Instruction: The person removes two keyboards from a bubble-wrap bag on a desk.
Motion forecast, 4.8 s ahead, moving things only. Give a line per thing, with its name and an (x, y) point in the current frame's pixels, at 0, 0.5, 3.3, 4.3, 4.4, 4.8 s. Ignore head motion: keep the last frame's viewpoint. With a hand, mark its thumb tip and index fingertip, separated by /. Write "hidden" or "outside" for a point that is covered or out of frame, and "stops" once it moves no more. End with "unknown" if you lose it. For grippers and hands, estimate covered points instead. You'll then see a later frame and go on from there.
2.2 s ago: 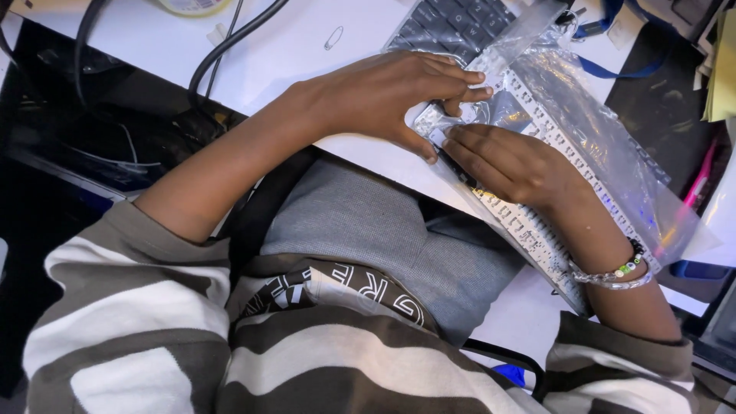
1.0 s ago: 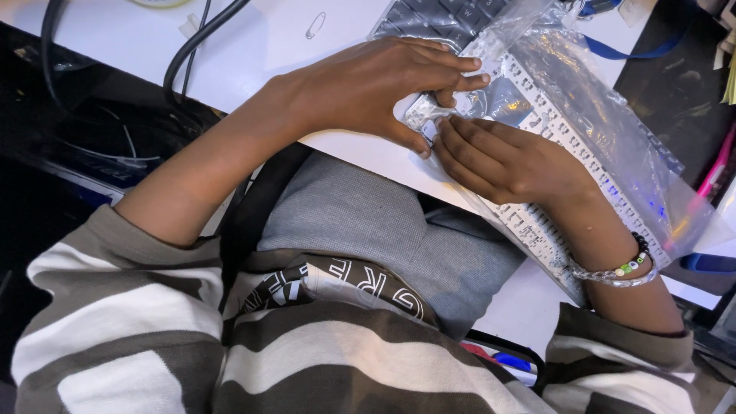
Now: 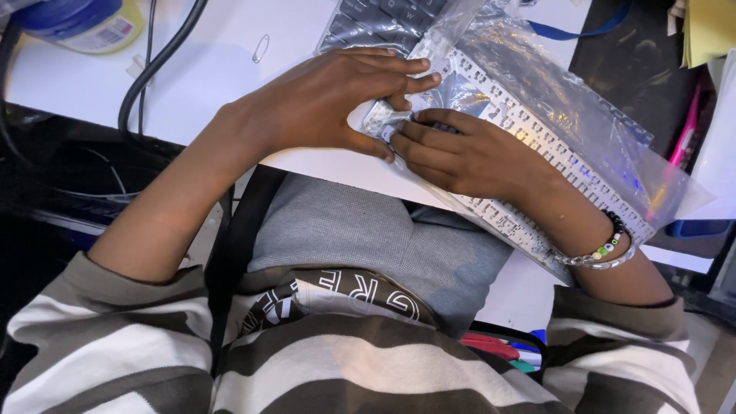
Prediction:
left hand: (381, 154)/(431, 88) (395, 163)/(441, 89) (406, 102)/(432, 86) (409, 111)/(423, 94) stops
right hand: (410, 156)/(395, 147) (464, 178)/(433, 166) (729, 32)/(733, 34) (446, 122)/(435, 108) (449, 126)/(435, 109) (453, 126)/(434, 113)

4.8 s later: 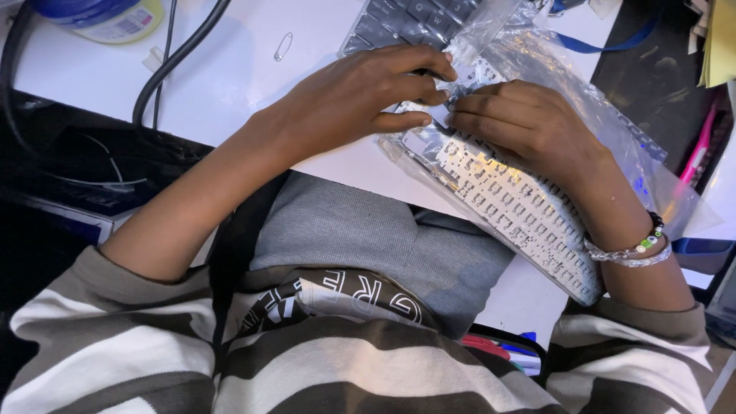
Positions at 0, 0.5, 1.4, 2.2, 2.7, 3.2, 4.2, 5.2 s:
left hand: (426, 120)/(438, 103) (424, 118)/(440, 101) (436, 137)/(431, 117) (434, 142)/(434, 116) (430, 141)/(432, 120) (430, 139)/(442, 117) (431, 91)/(475, 89) (432, 89)/(472, 90)
right hand: (468, 137)/(449, 122) (463, 132)/(450, 120) (463, 130)/(453, 122) (463, 132)/(450, 123) (536, 106)/(513, 105) (550, 112)/(529, 90) outside (730, 86)/outside

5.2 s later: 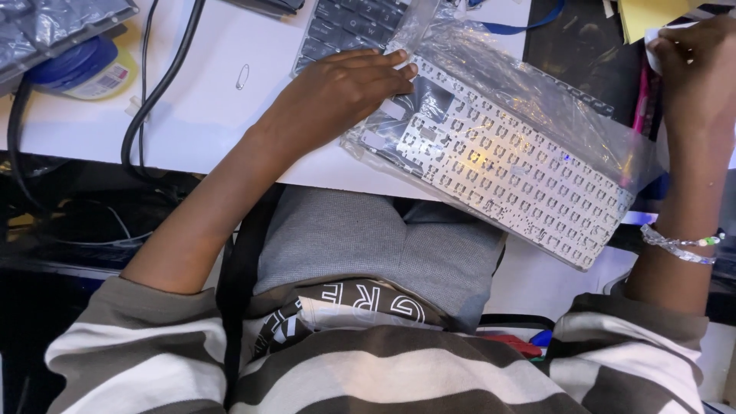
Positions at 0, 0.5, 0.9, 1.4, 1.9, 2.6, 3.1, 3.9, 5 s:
small white sticker: hidden hidden hidden hidden (549, 36) (361, 68) (366, 68) (365, 71) hidden
left hand: (378, 93)/(411, 86) (377, 93)/(409, 85) (375, 95)/(410, 85) (381, 92)/(409, 88) (386, 88)/(394, 80) (385, 97)/(406, 67) (385, 92)/(391, 68) (385, 93)/(394, 69) (383, 96)/(398, 77)
right hand: (655, 42)/(658, 32) (651, 67)/(655, 62) (663, 59)/(672, 80) (670, 41)/(669, 38) (575, 22)/(584, 27) (413, 74)/(415, 68) (415, 86)/(409, 78) (414, 88)/(408, 79) (423, 120)/(406, 100)

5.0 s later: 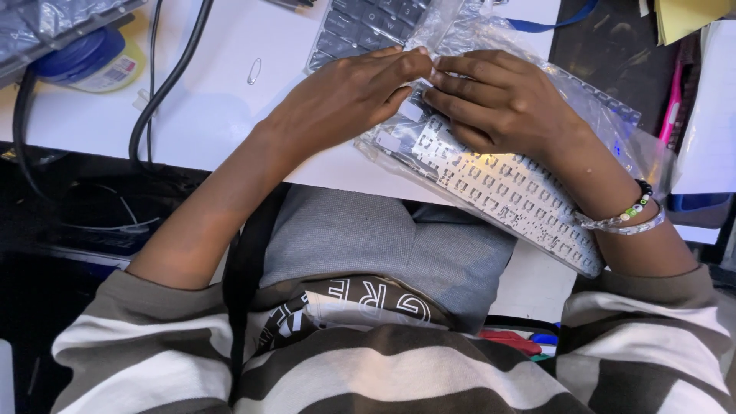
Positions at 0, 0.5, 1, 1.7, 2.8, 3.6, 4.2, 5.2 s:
silver-backed keyboard in clear plastic bag: (506, 163) (507, 153) (513, 158) (508, 172) (512, 179) (512, 184) stops
left hand: (402, 92)/(420, 74) (402, 84)/(422, 72) (404, 65)/(416, 26) (391, 79)/(380, 46) (381, 108)/(366, 95) (388, 105)/(368, 82) (384, 91)/(373, 83) (383, 104)/(390, 111)
right hand: (444, 120)/(427, 98) (462, 172)/(462, 133) (524, 224)/(577, 183) (640, 218)/(684, 202) (399, 169)/(395, 125) (403, 174)/(393, 124) (399, 172)/(389, 123) (416, 146)/(404, 113)

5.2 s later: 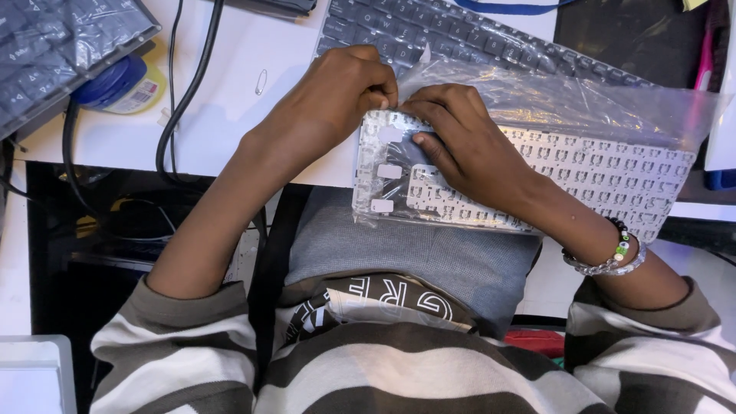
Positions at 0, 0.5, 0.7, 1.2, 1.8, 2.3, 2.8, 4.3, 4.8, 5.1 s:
silver-backed keyboard in clear plastic bag: (521, 173) (522, 174) (523, 173) (525, 173) (534, 164) (536, 168) (540, 168) (533, 174) (526, 173) (517, 169)
left hand: (385, 100)/(392, 106) (390, 93)/(396, 94) (407, 98)/(411, 76) (406, 98)/(411, 95) (421, 119)/(422, 111) (412, 130)/(429, 127) (419, 146)/(424, 135) (405, 171)/(413, 156) (392, 170)/(399, 153) (380, 163)/(385, 148)
right hand: (416, 138)/(403, 106) (418, 136)/(408, 112) (417, 136)/(411, 113) (418, 219)/(404, 180) (413, 206)/(415, 165) (443, 157)/(438, 136) (430, 176)/(436, 150) (425, 199)/(447, 155) (425, 198)/(439, 158) (429, 195)/(437, 160)

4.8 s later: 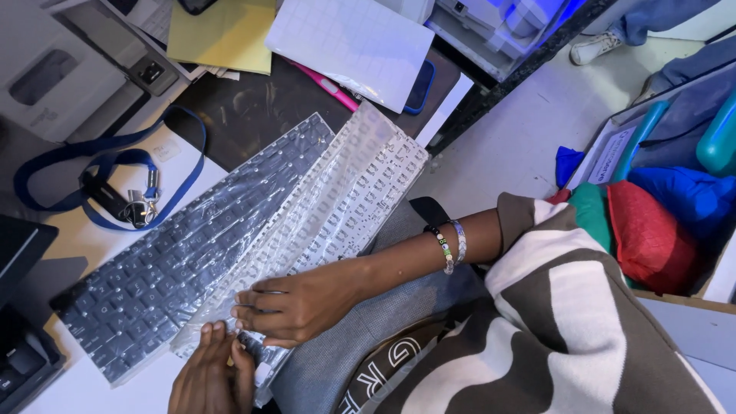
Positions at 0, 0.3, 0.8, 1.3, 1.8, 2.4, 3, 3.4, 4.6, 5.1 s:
silver-backed keyboard in clear plastic bag: (320, 233) (316, 233) (310, 237) (297, 240) (299, 243) (331, 228) (296, 248) (288, 249) (284, 254) (288, 248)
left hand: (240, 347)/(229, 333) (233, 347)/(225, 334) (230, 337)/(222, 324) (226, 353)/(225, 334) (227, 340)/(216, 335) (244, 328)/(240, 336) (227, 337)/(225, 349) (221, 342)/(223, 351) (185, 356)/(190, 358) (226, 347)/(220, 349)
right hand: (267, 349)/(240, 320) (265, 347)/(241, 322) (275, 320)/(257, 298) (310, 248)/(300, 235) (286, 289)/(273, 269) (266, 324)/(251, 308) (249, 344)/(240, 324) (245, 344)/(236, 327) (262, 347)/(231, 331) (261, 346)/(229, 330)

